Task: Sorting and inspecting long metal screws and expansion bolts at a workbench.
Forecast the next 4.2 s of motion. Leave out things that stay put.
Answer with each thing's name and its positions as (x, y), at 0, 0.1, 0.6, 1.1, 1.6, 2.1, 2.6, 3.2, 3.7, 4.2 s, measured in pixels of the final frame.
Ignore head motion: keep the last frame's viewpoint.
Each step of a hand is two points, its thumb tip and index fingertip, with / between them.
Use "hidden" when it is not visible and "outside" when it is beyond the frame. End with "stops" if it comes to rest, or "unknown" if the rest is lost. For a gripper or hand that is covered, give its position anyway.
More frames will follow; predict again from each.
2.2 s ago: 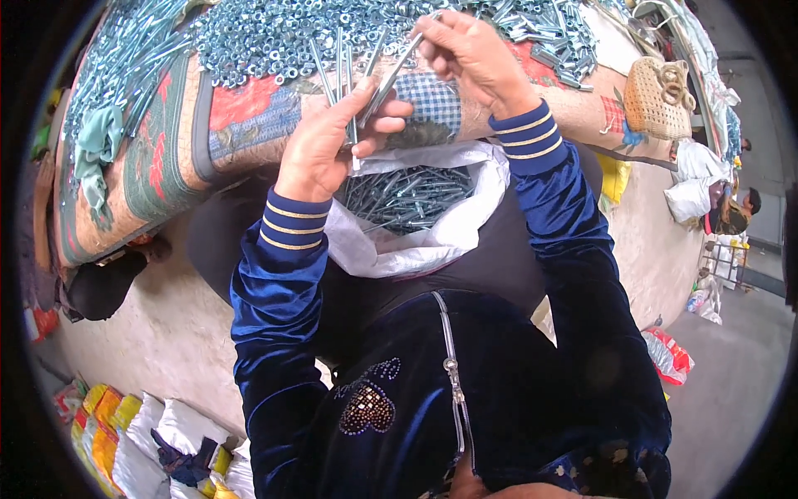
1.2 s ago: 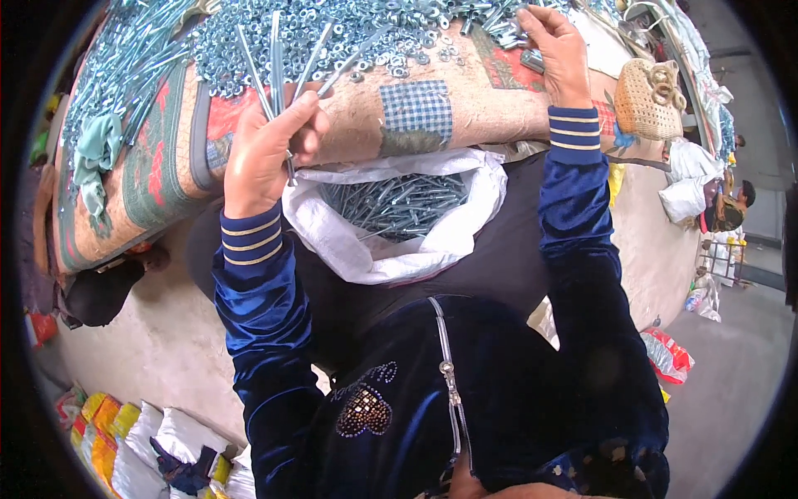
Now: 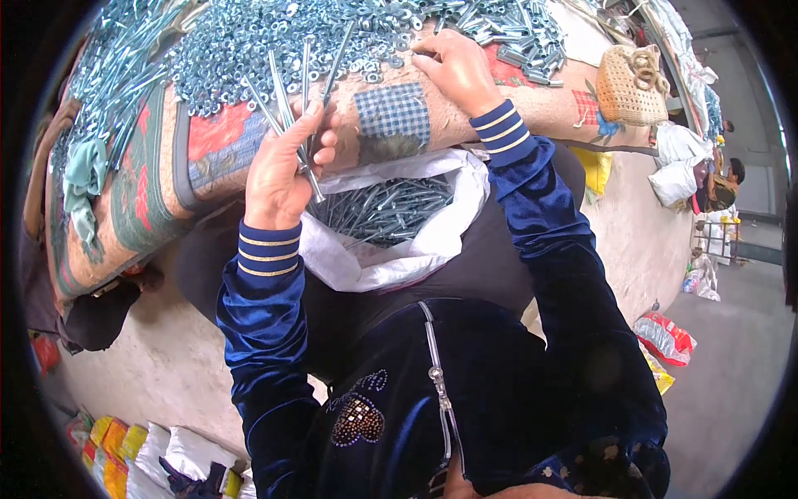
bunch of long metal bolts: (289, 110) (290, 109) (314, 110) (281, 108) (289, 105) (291, 107) (284, 103) (305, 102) stops
long metal expansion bolt: (334, 69) (337, 68) (371, 80) (322, 63) (348, 65) (362, 77) (360, 77) (386, 62) (391, 62) (384, 65)
left hand: (315, 102)/(325, 101) (318, 105)/(325, 103) (347, 118)/(353, 109) (313, 101)/(319, 98) (323, 107)/(322, 101) (332, 114)/(328, 106) (311, 96)/(331, 89) (341, 108)/(346, 111) stops
right hand: (421, 54)/(422, 47) (418, 51)/(421, 42) (402, 41)/(391, 42) (366, 54)/(360, 40) (382, 31)/(375, 29) (394, 36)/(393, 28) (343, 90)/(343, 84) (380, 56)/(376, 55) (379, 69)/(368, 61) (391, 46)/(383, 53)

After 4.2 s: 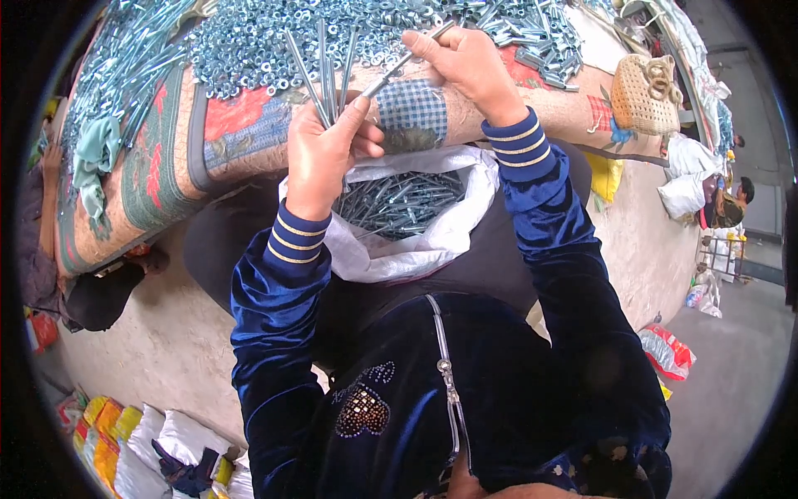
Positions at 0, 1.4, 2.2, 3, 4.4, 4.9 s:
bunch of long metal bolts: (328, 87) (319, 83) (344, 74) (349, 88) (326, 88) (343, 90)
long metal expansion bolt: hidden hidden (368, 57) (397, 88) (389, 75) (395, 79)
left hand: (366, 101)/(368, 102) (354, 97)/(377, 104) (365, 97)/(384, 90) (373, 97)/(388, 96) (363, 110)/(362, 110) (373, 108)/(383, 117)
right hand: (414, 41)/(405, 47) (449, 22)/(438, 23) (450, 15)/(473, 12) (441, 43)/(433, 39) (443, 43)/(445, 38) (423, 46)/(422, 26)

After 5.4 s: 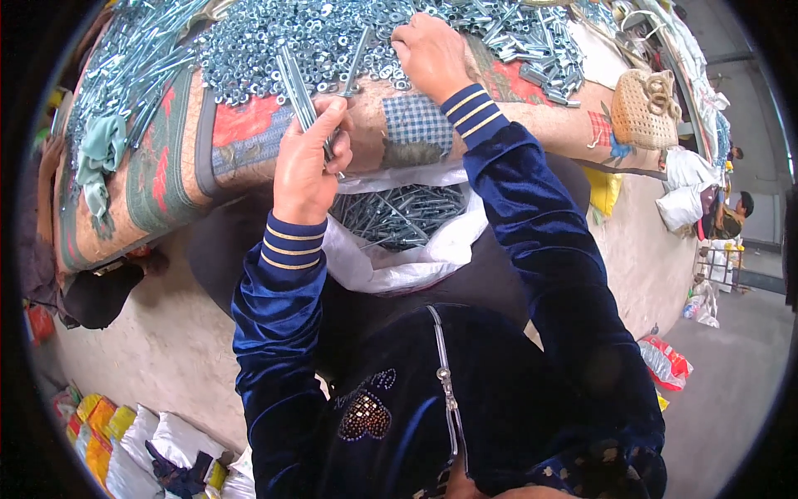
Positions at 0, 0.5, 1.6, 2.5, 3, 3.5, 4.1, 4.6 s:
bunch of long metal bolts: (299, 95) (300, 97) (365, 101) (357, 93) (355, 94) (352, 91) (353, 90) (354, 100)
long metal expansion bolt: (355, 65) (351, 69) (422, 86) (426, 80) (427, 82) (420, 78) hidden hidden
left hand: (339, 104)/(341, 106) (336, 107)/(336, 109) (385, 121)/(400, 142) (390, 125)/(386, 125) (390, 128)/(386, 128) (382, 125)/(382, 127) (365, 116)/(379, 118) (371, 117)/(387, 118)
right hand: (394, 42)/(398, 39) (383, 53)/(389, 49) (422, 73)/(405, 77) (413, 99)/(410, 89) (424, 66)/(434, 74) (418, 80)/(422, 76) (484, 60)/(506, 57) (489, 56)/(496, 49)

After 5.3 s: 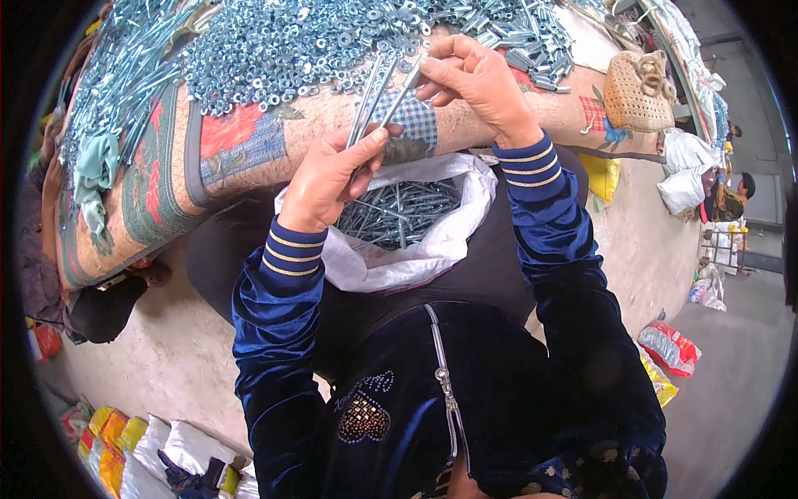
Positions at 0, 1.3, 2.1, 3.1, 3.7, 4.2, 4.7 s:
bunch of long metal bolts: (369, 102) (323, 101) (336, 108) (301, 99) (320, 100) (318, 95) (350, 95)
long metal expansion bolt: (399, 97) (343, 88) (373, 97) (333, 85) (364, 89) (366, 95) (402, 66)
left hand: (383, 135)/(398, 138) (336, 107)/(344, 112) (362, 121)/(362, 125) (323, 108)/(320, 110) (348, 120)/(347, 120) (333, 106)/(348, 111) (368, 115)/(380, 125)
right hand: (426, 63)/(420, 57) (416, 58)/(420, 52) (394, 69)/(386, 61) (362, 84)/(363, 79) (398, 67)/(394, 60) (356, 111)/(356, 111) (407, 52)/(392, 60)

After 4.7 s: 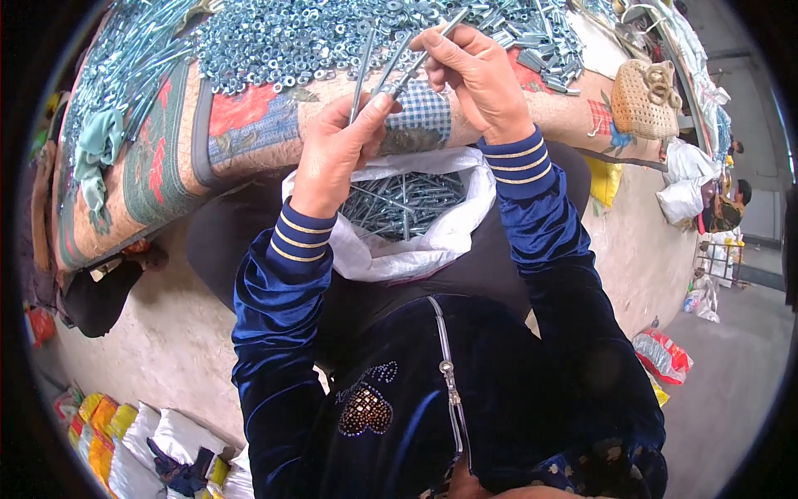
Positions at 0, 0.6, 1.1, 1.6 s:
left hand: (386, 101)/(397, 112) (378, 103)/(376, 101) (377, 103)/(376, 104) (380, 106)/(379, 113)
right hand: (431, 41)/(414, 48) (402, 53)/(401, 68) (422, 46)/(412, 60) (405, 71)/(394, 64)

